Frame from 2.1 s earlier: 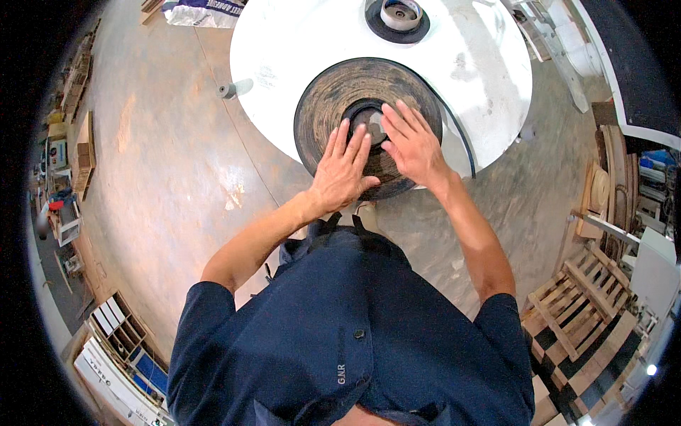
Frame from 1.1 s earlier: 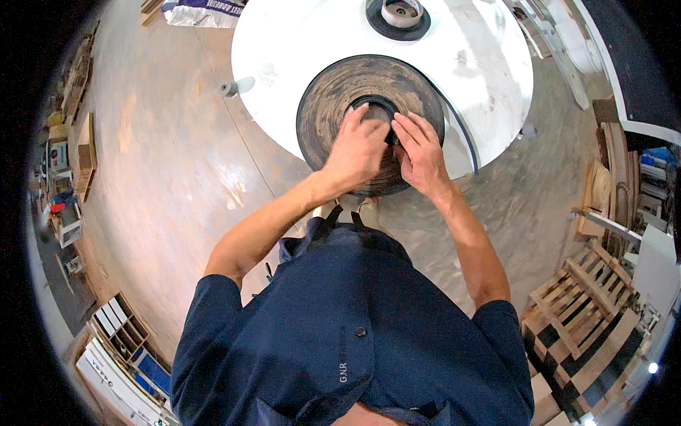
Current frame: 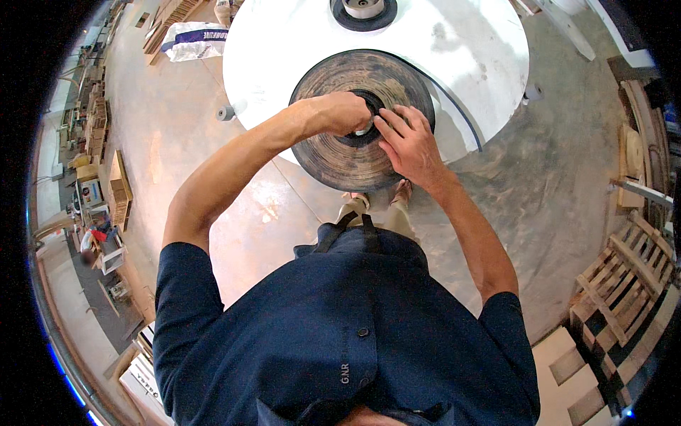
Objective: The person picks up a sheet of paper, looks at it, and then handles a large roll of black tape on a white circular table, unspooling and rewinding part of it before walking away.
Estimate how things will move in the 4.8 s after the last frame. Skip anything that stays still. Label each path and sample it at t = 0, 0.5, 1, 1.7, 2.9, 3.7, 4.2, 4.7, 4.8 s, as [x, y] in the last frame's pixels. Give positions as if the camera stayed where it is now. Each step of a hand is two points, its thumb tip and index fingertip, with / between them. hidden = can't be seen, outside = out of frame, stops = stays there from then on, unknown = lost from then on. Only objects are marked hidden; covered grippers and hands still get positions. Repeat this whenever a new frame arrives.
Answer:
left hand: [347, 130]/[346, 128] [343, 130]/[342, 129] [345, 130]/[349, 128] [355, 117]/[355, 112] [318, 132]/[298, 104] [367, 159]/[346, 108] [356, 162]/[348, 121] [352, 164]/[349, 124] [350, 162]/[345, 121]
right hand: [384, 144]/[379, 121] [384, 143]/[378, 120] [384, 144]/[377, 120] [391, 143]/[399, 111] [422, 124]/[433, 101] [374, 140]/[373, 117] [368, 157]/[362, 136] [375, 140]/[381, 125] [375, 140]/[375, 123]

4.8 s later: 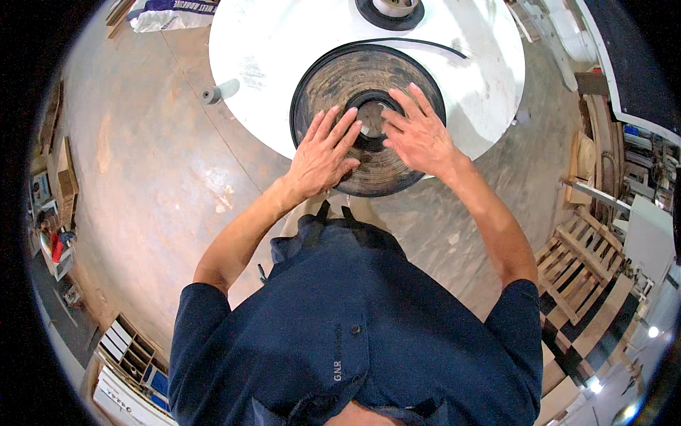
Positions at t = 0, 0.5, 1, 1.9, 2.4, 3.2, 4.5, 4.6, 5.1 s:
large roll of black tape: [369, 119] [369, 118] [364, 148] [369, 169] [476, 228] [578, 230] [621, 88] [623, 85] [621, 54]
left hand: [354, 163]/[358, 121] [310, 169]/[308, 166] [324, 185]/[332, 176] [323, 208]/[337, 188] [478, 224]/[482, 220] [585, 231]/[582, 234] [622, 83]/[620, 85] [625, 81]/[624, 83] [622, 53]/[621, 55]
right hand: [387, 145]/[388, 127] [345, 176]/[365, 130] [359, 178]/[360, 164] [360, 192]/[363, 189] [464, 292]/[462, 218] [577, 237]/[570, 226] [624, 90]/[616, 85] [624, 86]/[618, 82] [626, 56]/[618, 53]

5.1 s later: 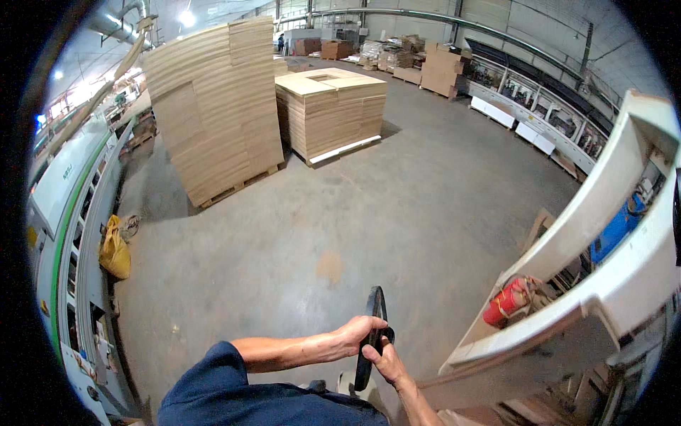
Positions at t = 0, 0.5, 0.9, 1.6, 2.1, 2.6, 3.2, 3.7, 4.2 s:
large roll of black tape: [371, 337] [414, 202] [452, 156] [445, 120] [443, 103] [420, 90] [403, 78] [384, 72] [370, 66]
left hand: [384, 324]/[388, 331] [422, 190]/[425, 195] [456, 151]/[458, 155] [447, 116]/[448, 120] [443, 101]/[444, 103] [419, 89]/[421, 90] [403, 75]/[404, 76] [383, 69]/[384, 70] [370, 64]/[371, 67]
right hand: [366, 351]/[369, 338] [421, 197]/[414, 206] [455, 151]/[449, 160] [449, 115]/[445, 122] [445, 97]/[442, 103] [424, 84]/[420, 92] [405, 76]/[403, 80] [385, 69]/[383, 74] [372, 65]/[371, 68]

